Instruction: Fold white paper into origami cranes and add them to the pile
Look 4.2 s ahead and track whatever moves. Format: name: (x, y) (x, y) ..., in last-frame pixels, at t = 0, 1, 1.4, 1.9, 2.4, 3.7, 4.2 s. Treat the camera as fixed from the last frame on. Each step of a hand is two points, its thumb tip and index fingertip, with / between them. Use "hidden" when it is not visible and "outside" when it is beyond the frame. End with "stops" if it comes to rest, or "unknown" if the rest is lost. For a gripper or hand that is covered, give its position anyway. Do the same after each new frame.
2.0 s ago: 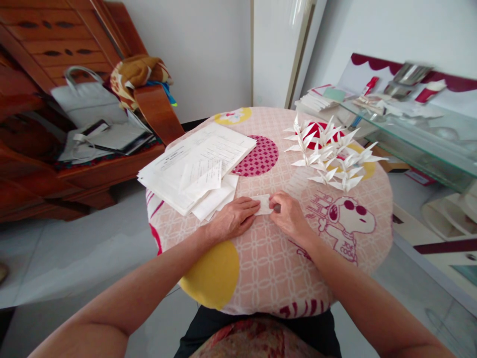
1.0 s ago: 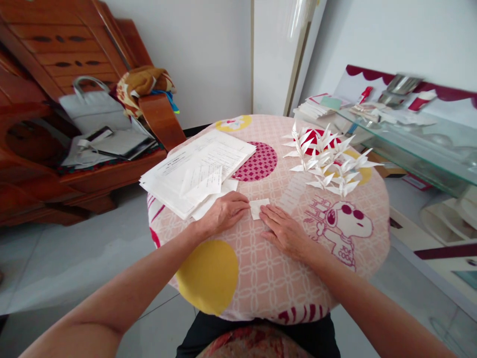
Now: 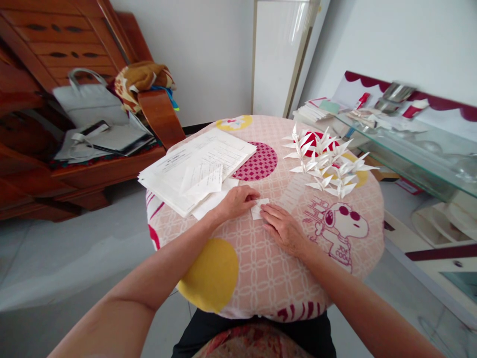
small folded white origami paper: (259, 208) (269, 204) (272, 206) (272, 206) stops
left hand: (254, 202)/(260, 198) (264, 199)/(266, 194) (267, 206)/(271, 208) (266, 209)/(269, 212) (265, 211)/(265, 214) (263, 207)/(263, 209) (260, 217)/(268, 215)
right hand: (264, 225)/(257, 215) (271, 204)/(268, 198) (277, 206)/(276, 201) (273, 217)/(271, 221) (274, 211)/(274, 218) (275, 209)/(277, 216) (275, 209)/(277, 217)

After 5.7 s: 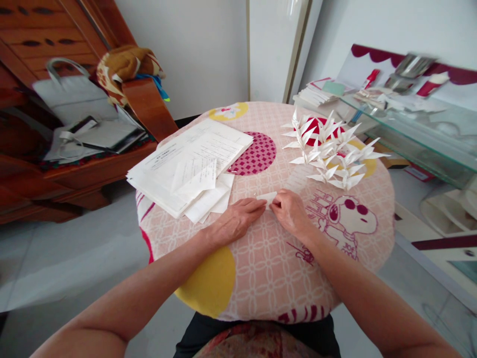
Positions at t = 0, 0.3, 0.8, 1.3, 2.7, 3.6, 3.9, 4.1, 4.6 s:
small folded white origami paper: (268, 198) (270, 200) (270, 200) (270, 199) (270, 202) (279, 207) (279, 208) (280, 205) (281, 204)
left hand: (257, 215)/(267, 212) (256, 214)/(269, 211) (258, 215)/(270, 211) (257, 214)/(270, 210) (257, 216)/(268, 213) (272, 215)/(278, 210) (272, 216)/(276, 215) (276, 216)/(276, 215) (274, 207)/(273, 211)
right hand: (274, 204)/(275, 212) (282, 207)/(282, 212) (282, 207)/(282, 212) (281, 206)/(281, 212) (270, 193)/(266, 195) (291, 210)/(284, 213) (289, 214)/(280, 214) (285, 212)/(282, 217) (290, 211)/(286, 215)

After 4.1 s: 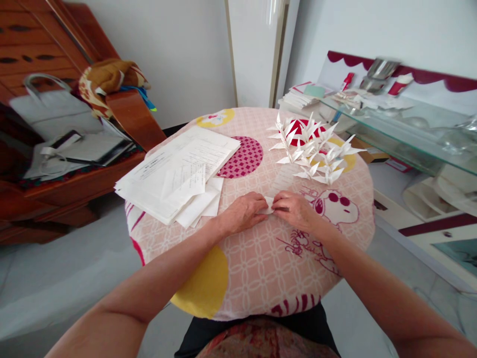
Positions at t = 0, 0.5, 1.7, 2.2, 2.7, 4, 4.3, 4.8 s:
left hand: (266, 215)/(266, 214) (264, 206)/(263, 211) (263, 205)/(260, 210) (263, 206)/(260, 209) (261, 207)/(260, 210) (254, 210)/(253, 214) (248, 211)/(253, 208) (265, 203)/(265, 199)
right hand: (274, 210)/(271, 215) (279, 209)/(275, 214) (277, 210)/(275, 213) (276, 210)/(277, 212) (270, 205)/(265, 207) (266, 210)/(264, 206) (273, 210)/(266, 206) (273, 209)/(272, 193)

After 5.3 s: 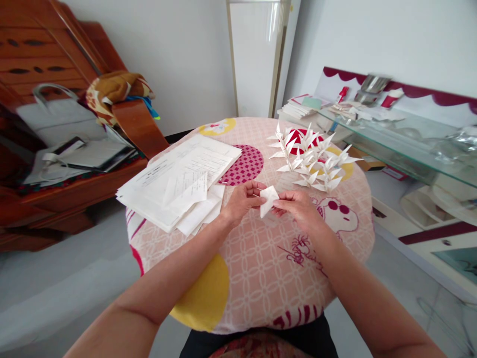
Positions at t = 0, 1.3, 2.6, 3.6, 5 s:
small folded white origami paper: (268, 200) (264, 209) (265, 209) (260, 196) (265, 194)
left hand: (268, 200)/(264, 191) (259, 202)/(260, 204) (251, 197)/(259, 196) (255, 186)/(255, 191) (261, 198)/(263, 190)
right hand: (272, 202)/(272, 205) (270, 204)/(269, 205) (273, 202)/(268, 199) (263, 192)/(260, 188) (264, 192)/(262, 190)

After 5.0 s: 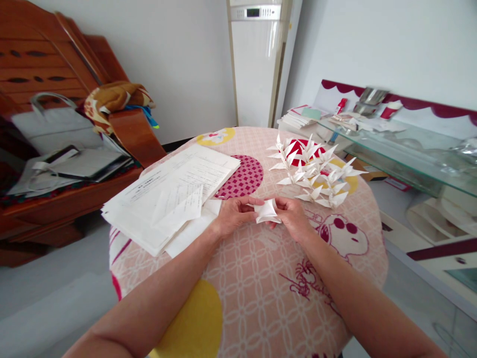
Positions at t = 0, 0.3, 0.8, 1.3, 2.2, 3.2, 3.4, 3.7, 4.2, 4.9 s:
left hand: (261, 216)/(263, 205) (269, 220)/(264, 205) (260, 214)/(265, 205) (251, 209)/(257, 205) (253, 212)/(257, 213) (251, 213)/(262, 213) (252, 217)/(263, 217) (253, 216)/(261, 219) (255, 219)/(261, 221) (251, 208)/(252, 208)
right hand: (265, 209)/(263, 206) (262, 206)/(265, 212) (262, 214)/(267, 217) (268, 218)/(267, 215) (276, 222)/(272, 228) (271, 232)/(261, 229) stops

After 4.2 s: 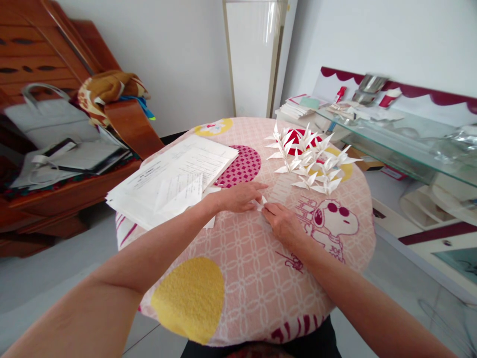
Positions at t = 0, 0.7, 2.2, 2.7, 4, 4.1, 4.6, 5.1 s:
left hand: (253, 205)/(259, 207) (249, 195)/(250, 195) (250, 189)/(255, 182) (252, 193)/(252, 194) (265, 219)/(269, 203) (263, 221)/(266, 203) (254, 213)/(258, 200) (254, 214)/(257, 202)

